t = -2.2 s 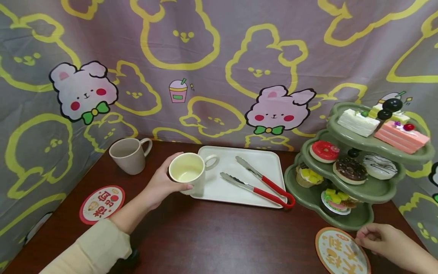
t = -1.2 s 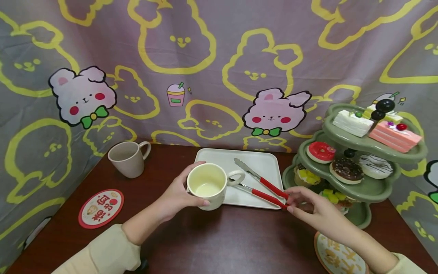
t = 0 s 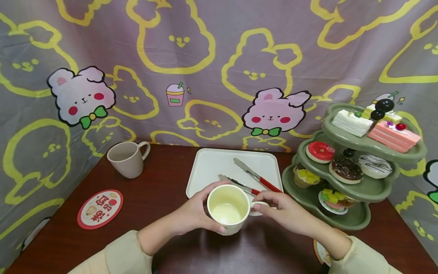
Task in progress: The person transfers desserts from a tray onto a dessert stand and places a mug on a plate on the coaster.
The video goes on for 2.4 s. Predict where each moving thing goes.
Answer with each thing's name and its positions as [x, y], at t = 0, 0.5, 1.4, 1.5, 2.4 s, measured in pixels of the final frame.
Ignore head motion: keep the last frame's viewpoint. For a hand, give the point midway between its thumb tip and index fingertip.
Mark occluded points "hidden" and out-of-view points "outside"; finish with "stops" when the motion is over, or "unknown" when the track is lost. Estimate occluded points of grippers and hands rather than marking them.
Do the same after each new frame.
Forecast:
pale yellow mug: [229, 209] [235, 210] [255, 202] [257, 201] [288, 205]
left hand: [228, 205] [234, 206] [232, 200] [232, 201] [217, 213]
right hand: [252, 208] [258, 213] [280, 208] [283, 208] [318, 215]

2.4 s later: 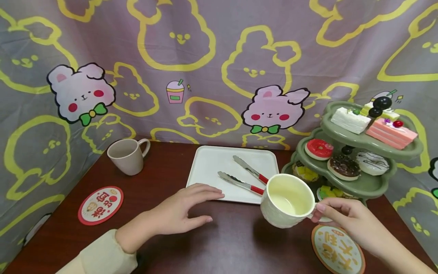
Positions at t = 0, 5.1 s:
pale yellow mug: [287, 201] [352, 235]
red-rimmed round coaster: [101, 205] [140, 213]
left hand: [217, 209] [140, 203]

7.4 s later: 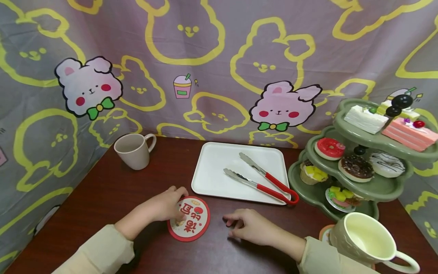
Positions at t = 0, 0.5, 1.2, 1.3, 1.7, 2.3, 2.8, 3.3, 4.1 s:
red-rimmed round coaster: [189, 218] [198, 222] [201, 224] [201, 225] [201, 226] [205, 227] [211, 228] [216, 229] [230, 233]
left hand: [186, 209] [195, 213] [199, 214] [199, 214] [192, 209] [175, 180] [154, 160] [128, 145] [115, 146]
right hand: [225, 226] [216, 219] [215, 215] [216, 215] [214, 212] [218, 215] [224, 218] [229, 218] [243, 223]

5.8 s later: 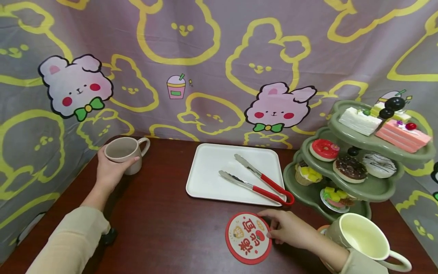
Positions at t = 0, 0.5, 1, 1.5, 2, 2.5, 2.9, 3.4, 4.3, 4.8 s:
taupe mug: [124, 155] [127, 157] [130, 156] [137, 158] [145, 160] [160, 163] [169, 164] [180, 171] [207, 188] [218, 197]
red-rimmed round coaster: [248, 237] [254, 238] [261, 238] [267, 238] [270, 238] stops
left hand: [121, 151] [125, 152] [128, 152] [136, 155] [144, 156] [160, 160] [169, 162] [180, 170] [207, 188] [219, 196]
right hand: [261, 227] [266, 227] [272, 227] [277, 226] [280, 226] [280, 226] [280, 218] [275, 206] [264, 201] [254, 208]

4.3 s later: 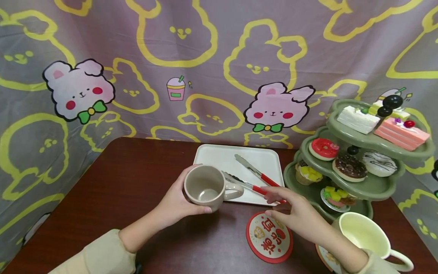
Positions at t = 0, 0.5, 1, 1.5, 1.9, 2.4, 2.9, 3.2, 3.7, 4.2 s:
taupe mug: [205, 188] [216, 197] [233, 206] [241, 205] [254, 206] [266, 211] [271, 215] [272, 217] [273, 218] [275, 221]
left hand: [206, 187] [218, 196] [233, 205] [240, 203] [240, 197] [219, 186] [200, 182] [194, 180] [184, 178] [182, 182]
right hand: [263, 201] [253, 208] [255, 218] [263, 216] [277, 214] [290, 221] [293, 225] [297, 229] [299, 230] [300, 234]

